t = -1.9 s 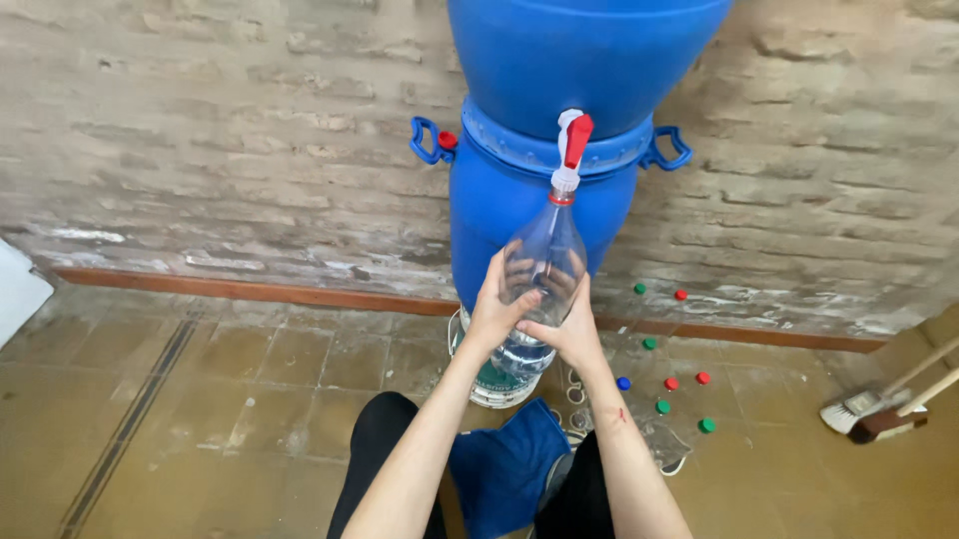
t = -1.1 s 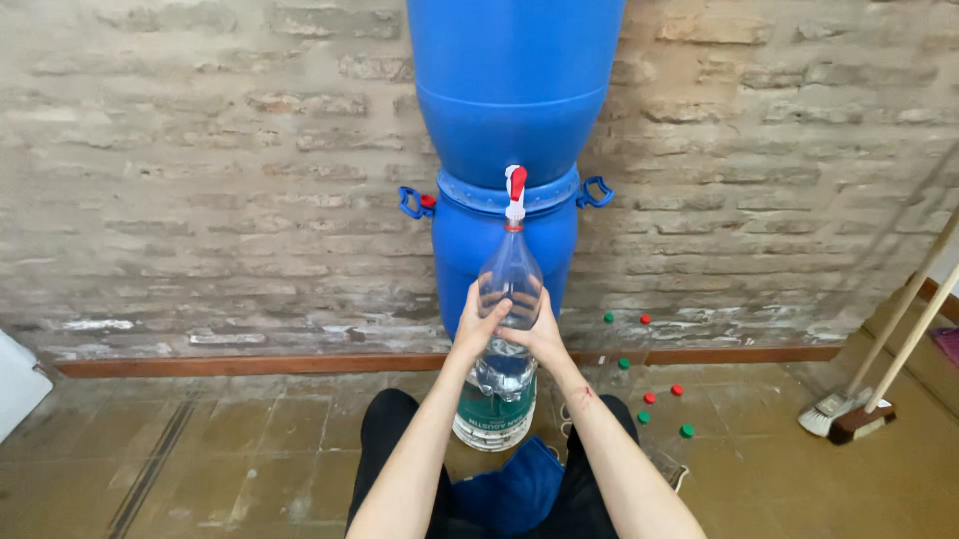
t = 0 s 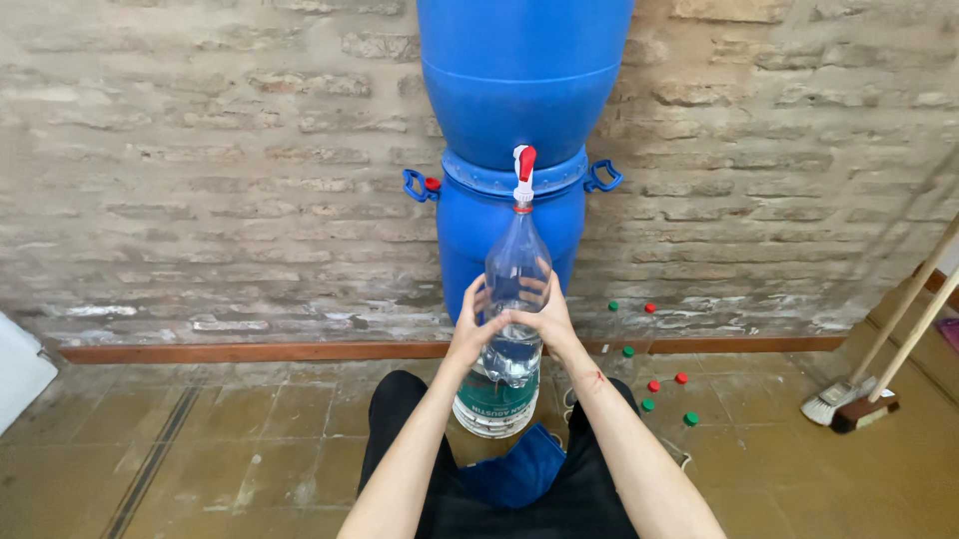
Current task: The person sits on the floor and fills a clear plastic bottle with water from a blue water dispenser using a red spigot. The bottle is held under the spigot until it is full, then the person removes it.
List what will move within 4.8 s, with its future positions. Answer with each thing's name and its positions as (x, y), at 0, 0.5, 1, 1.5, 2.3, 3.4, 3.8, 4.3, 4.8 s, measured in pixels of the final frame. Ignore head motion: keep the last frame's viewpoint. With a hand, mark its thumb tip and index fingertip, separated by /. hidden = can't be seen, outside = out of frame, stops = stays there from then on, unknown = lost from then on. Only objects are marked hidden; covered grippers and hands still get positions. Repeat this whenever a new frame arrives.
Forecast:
left hand: (514, 312)/(485, 272) (536, 334)/(490, 277) (530, 326)/(489, 275) (535, 325)/(490, 272) stops
right hand: (502, 314)/(542, 255) (500, 318)/(541, 256) (542, 308)/(539, 282) (493, 353)/(523, 304) (495, 351)/(526, 299) (495, 349)/(527, 301) (492, 349)/(525, 299) stops

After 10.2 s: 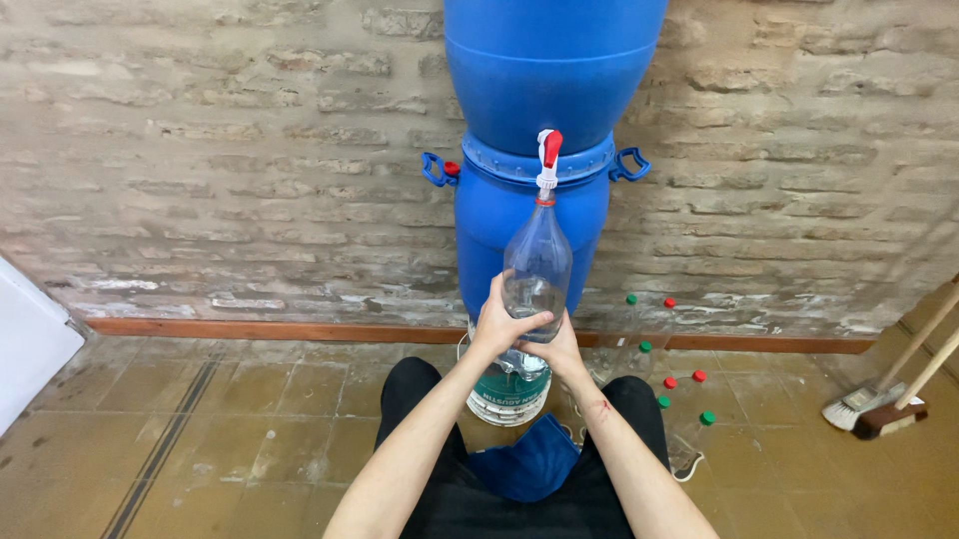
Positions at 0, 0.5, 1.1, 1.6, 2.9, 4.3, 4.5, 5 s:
left hand: (555, 315)/(513, 266) (554, 314)/(512, 265) (554, 318)/(510, 269) (522, 324)/(516, 309) (544, 319)/(516, 291) stops

